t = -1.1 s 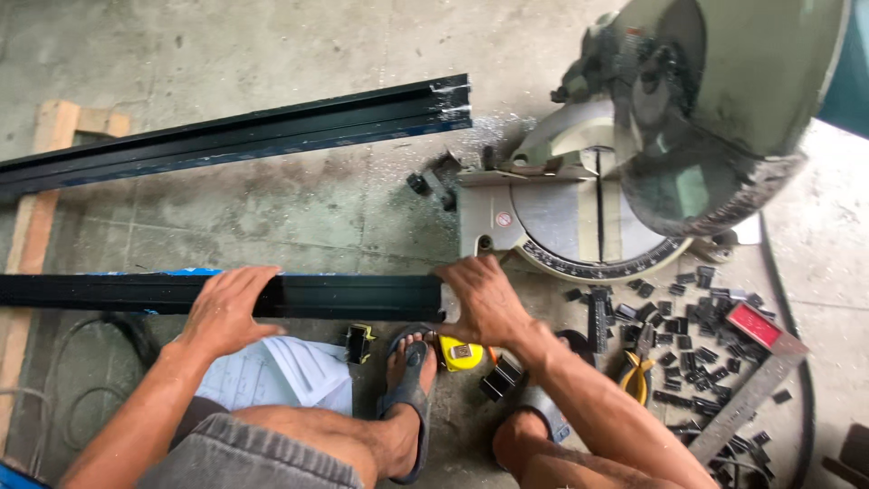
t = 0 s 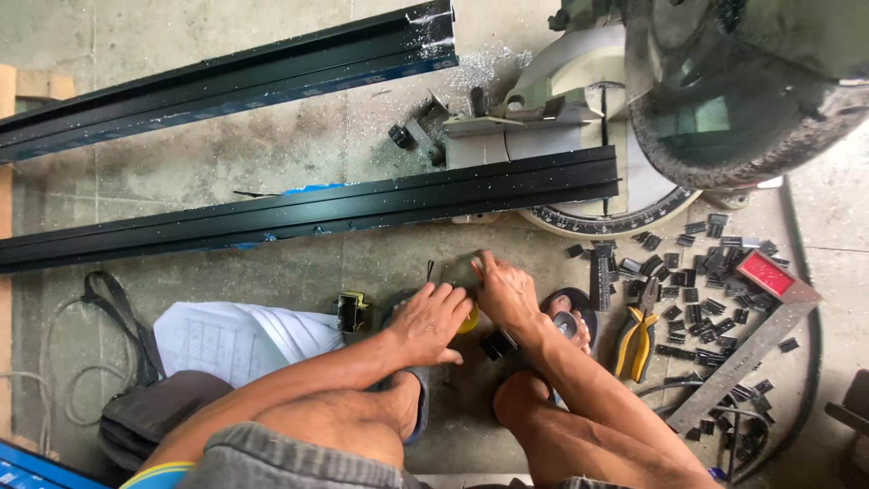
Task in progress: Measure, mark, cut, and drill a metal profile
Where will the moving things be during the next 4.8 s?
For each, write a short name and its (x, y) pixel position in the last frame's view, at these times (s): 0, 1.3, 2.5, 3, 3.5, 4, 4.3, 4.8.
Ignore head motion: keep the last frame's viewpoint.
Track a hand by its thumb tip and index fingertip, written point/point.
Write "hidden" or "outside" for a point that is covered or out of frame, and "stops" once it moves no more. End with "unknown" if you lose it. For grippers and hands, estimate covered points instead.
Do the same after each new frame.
yellow tape measure: (466, 318) (398, 285) (408, 267) (409, 267) (410, 268) (411, 270) (406, 271) (446, 314)
orange pencil: hidden (653, 249) (658, 209) (641, 189) (657, 193) (658, 195) (675, 249) (482, 350)
left hand: (456, 368)/(469, 312) (448, 254)/(427, 238) (438, 219)/(439, 204) (439, 219)/(440, 204) (439, 219)/(441, 205) (441, 219)/(442, 206) (444, 228)/(439, 210) (481, 284)/(471, 267)
right hand: (478, 284)/(482, 269) (631, 207)/(641, 194) (634, 217)/(617, 198) (589, 198)/(590, 200) (593, 204)/(590, 199) (593, 202)/(589, 202) (598, 222)/(592, 224) (501, 340)/(476, 319)

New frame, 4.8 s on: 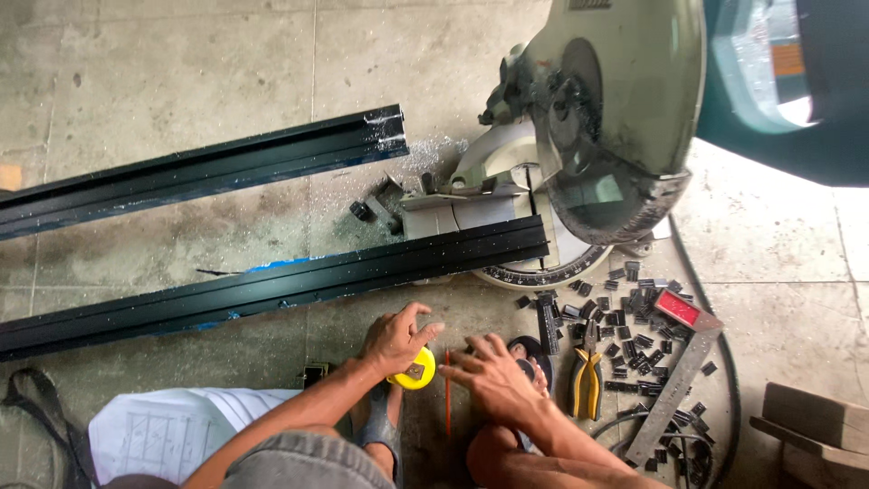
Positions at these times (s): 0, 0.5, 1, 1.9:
long black metal profile: (274, 288) (260, 288) (279, 274) (264, 258)
miter saw head with teal handle: (625, 109) (625, 109) (620, 108) (599, 179)
left hand: (444, 336)/(433, 321) (402, 301)/(372, 238) (432, 273)/(402, 208) (414, 265)/(401, 209)
right hand: (467, 388)/(442, 370) (780, 79)/outside (772, 46)/(784, 86) (734, 219)/(822, 82)

